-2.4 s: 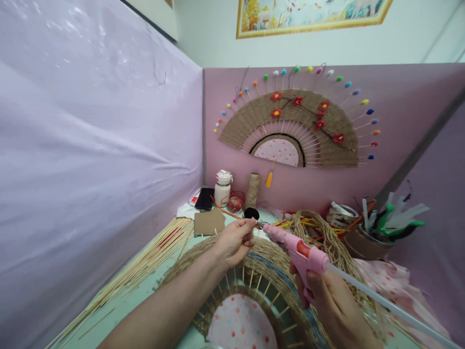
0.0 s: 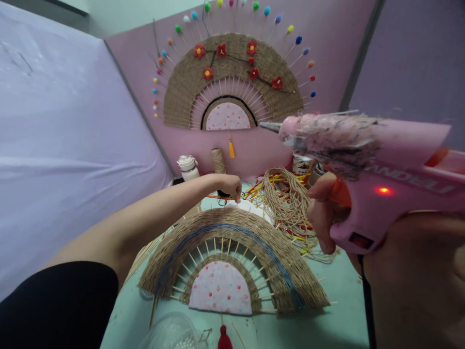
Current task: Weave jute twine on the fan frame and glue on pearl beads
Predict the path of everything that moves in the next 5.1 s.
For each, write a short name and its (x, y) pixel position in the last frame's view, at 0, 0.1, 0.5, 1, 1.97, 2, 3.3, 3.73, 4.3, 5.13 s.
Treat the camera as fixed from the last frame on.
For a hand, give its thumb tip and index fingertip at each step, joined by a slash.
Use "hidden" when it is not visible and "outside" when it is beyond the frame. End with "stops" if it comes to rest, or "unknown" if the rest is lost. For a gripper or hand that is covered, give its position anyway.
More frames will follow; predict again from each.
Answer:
pink hot glue gun: hidden hidden hidden (376, 169) (374, 167) (373, 167) hidden hidden (342, 172) (264, 193)
left hand: (238, 205)/(237, 201) (238, 205)/(238, 201) (238, 206)/(237, 201) (240, 205)/(236, 202) (239, 204)/(238, 201) (239, 204)/(238, 201) (239, 199)/(237, 199) (186, 173)/(186, 164) (190, 214)/(191, 211) (205, 202)/(207, 205)

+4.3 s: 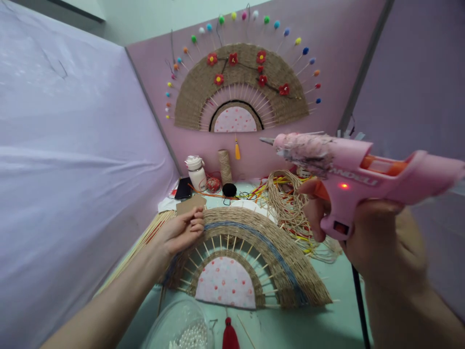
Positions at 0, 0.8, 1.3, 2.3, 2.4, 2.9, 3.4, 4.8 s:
pink hot glue gun: (344, 170) (272, 190) (263, 195) (259, 197) (259, 197) (253, 201) stops
left hand: (198, 210)/(199, 207) (214, 199)/(216, 201) (215, 200)/(213, 199) (213, 199)/(212, 198) (212, 198)/(213, 198) (213, 197)/(215, 198) (217, 197)/(219, 199) (219, 195)/(218, 198)
right hand: (367, 197)/(300, 210) (276, 193)/(259, 213) (266, 199)/(254, 219) (261, 202)/(260, 230) (262, 202)/(265, 234) (256, 208)/(255, 230) (254, 208)/(259, 232) (257, 207)/(254, 224)

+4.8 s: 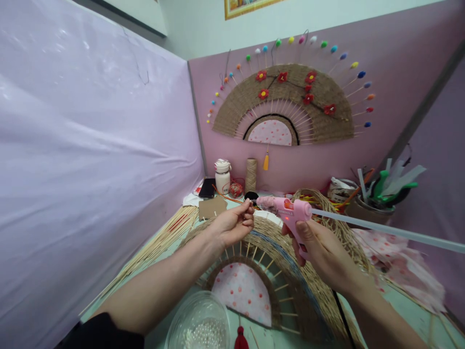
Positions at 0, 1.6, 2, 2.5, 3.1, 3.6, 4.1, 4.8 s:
pink hot glue gun: (291, 212) (292, 213) (292, 213) (291, 214) (355, 201) (447, 184) (449, 183) (441, 184)
small white pearl bead: (251, 202) (251, 202) (251, 201) (250, 202) (264, 200) hidden hidden hidden
left hand: (251, 201)/(251, 203) (249, 200)/(251, 204) (249, 200)/(251, 204) (249, 200)/(250, 203) (263, 199)/(264, 203) (295, 215)/(283, 213) (287, 218)/(280, 216) (287, 220)/(282, 217)
right hand: (297, 220)/(286, 236) (296, 221)/(288, 239) (297, 220)/(288, 240) (296, 221)/(288, 240) (380, 216)/(322, 221) outside/(386, 211) outside/(386, 212) outside/(378, 206)

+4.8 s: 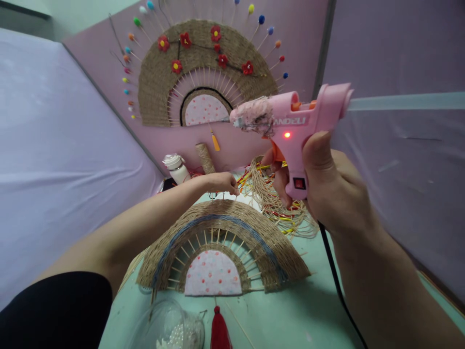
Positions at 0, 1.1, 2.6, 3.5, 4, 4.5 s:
pink hot glue gun: (291, 124) (290, 125) (269, 162) (368, 300) (370, 314) (370, 314)
left hand: (240, 196)/(235, 195) (241, 195)/(236, 195) (109, 291)/(115, 282) (134, 323)/(141, 305) (147, 314)/(148, 304) (156, 302)/(160, 293)
right hand: (323, 128)/(265, 164) (319, 135)/(260, 160) (276, 176)/(269, 200) (381, 315)/(389, 288) (215, 248)/(220, 244) (215, 242)/(219, 238)

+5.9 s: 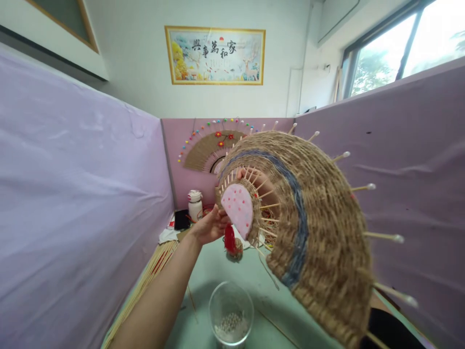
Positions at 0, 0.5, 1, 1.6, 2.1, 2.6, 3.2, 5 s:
woven jute fan with blue stripe: (234, 186) (234, 185) (230, 211) (239, 228) (239, 230) (243, 236) (245, 244) (252, 246)

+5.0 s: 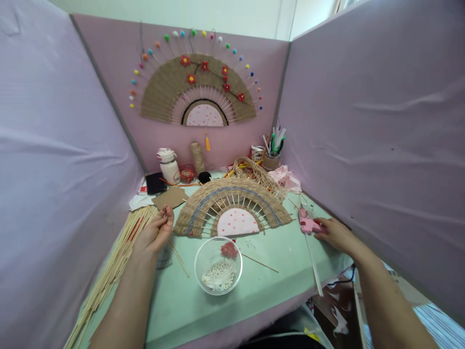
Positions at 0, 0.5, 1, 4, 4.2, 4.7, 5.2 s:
pink hot glue gun: (309, 225) (334, 206) (299, 194) (244, 224) stops
left hand: (166, 218)/(163, 206) (173, 216)/(173, 213) (186, 204)/(187, 210) (207, 208)/(208, 214) stops
right hand: (316, 233)/(312, 221) (331, 206)/(320, 201) (295, 197)/(289, 200) (241, 226)/(236, 226) stops

